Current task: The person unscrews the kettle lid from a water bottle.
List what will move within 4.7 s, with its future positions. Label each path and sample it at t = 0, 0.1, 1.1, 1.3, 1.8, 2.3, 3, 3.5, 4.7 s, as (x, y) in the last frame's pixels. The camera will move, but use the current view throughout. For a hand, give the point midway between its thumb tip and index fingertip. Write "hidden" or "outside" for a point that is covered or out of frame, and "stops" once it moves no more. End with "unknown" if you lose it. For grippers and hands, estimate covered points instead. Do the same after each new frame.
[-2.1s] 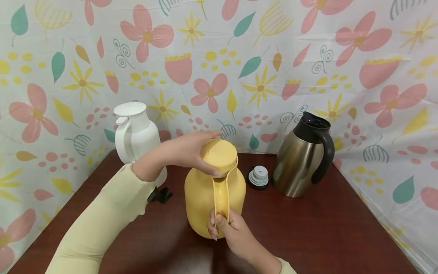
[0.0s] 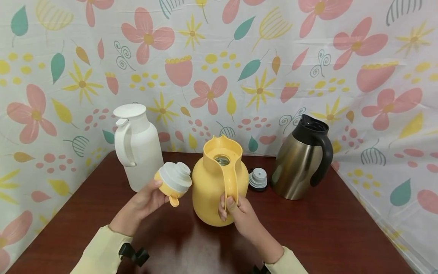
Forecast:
yellow thermos jug: (220, 185) (221, 183) (222, 173) (223, 170) (224, 164) (225, 160) (225, 157) stops
yellow lid with grey stopper: hidden (174, 182) (180, 178) (181, 175) (181, 174) (180, 171) (184, 170) stops
right hand: (231, 204) (231, 200) (231, 187) (230, 184) (231, 174) (234, 166) (233, 161) (232, 160) (230, 159)

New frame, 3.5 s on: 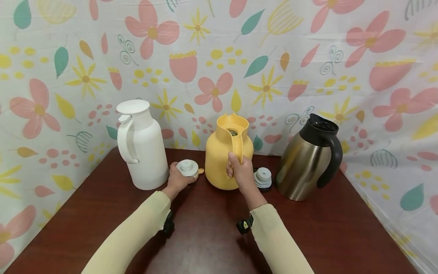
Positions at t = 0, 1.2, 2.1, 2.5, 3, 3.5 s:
left hand: (193, 170) (194, 168) (186, 174) (148, 181) (97, 156) unknown
right hand: (237, 160) (234, 159) (248, 158) (233, 164) (198, 149) (169, 138)

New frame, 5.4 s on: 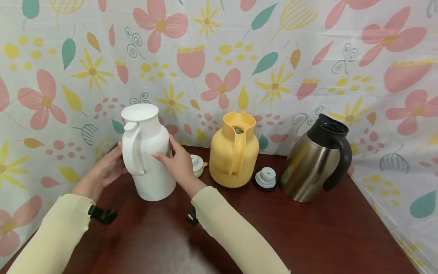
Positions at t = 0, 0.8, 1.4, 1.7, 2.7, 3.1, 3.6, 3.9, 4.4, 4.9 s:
white thermos jug: (148, 156) (157, 170) (173, 177) (182, 183) (211, 199) (222, 202) (230, 204) stops
white lid with thumb lever: (140, 113) (149, 125) (168, 132) (179, 137) (215, 152) (227, 155) (237, 157) stops
left hand: (134, 142) (143, 155) (158, 160) (169, 165) (198, 179) (208, 181) (214, 183) (215, 182) (209, 165) (228, 142)
right hand: (169, 142) (181, 155) (197, 164) (208, 168) (242, 186) (252, 190) (260, 194) (260, 193) (274, 191) (237, 211)

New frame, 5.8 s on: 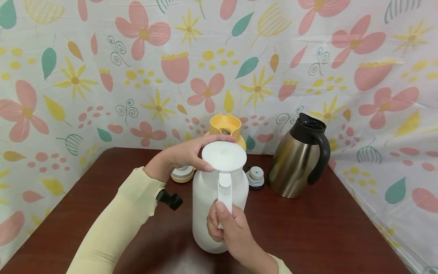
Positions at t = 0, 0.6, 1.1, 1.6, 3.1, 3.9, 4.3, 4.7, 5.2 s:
left hand: (235, 154) (236, 155) (234, 157) (235, 153) (230, 154) (231, 152) (227, 155) (225, 143) (232, 151)

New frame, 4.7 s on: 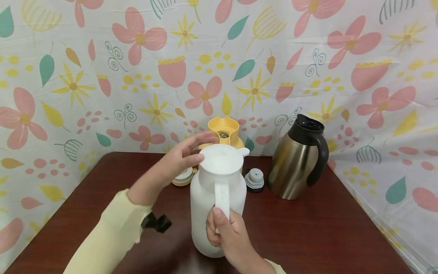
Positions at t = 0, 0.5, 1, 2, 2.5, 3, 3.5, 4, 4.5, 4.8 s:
left hand: (221, 145) (229, 153) (228, 154) (232, 155) (225, 151) (220, 147) (215, 150) (207, 148) (225, 152) (226, 153)

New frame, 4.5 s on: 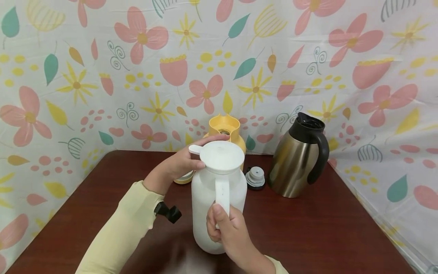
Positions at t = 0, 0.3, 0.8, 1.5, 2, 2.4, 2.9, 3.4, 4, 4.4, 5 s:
left hand: (226, 149) (226, 151) (217, 157) (223, 146) (224, 149) (216, 144) (227, 147) (228, 150) (222, 143) (231, 149) (226, 151)

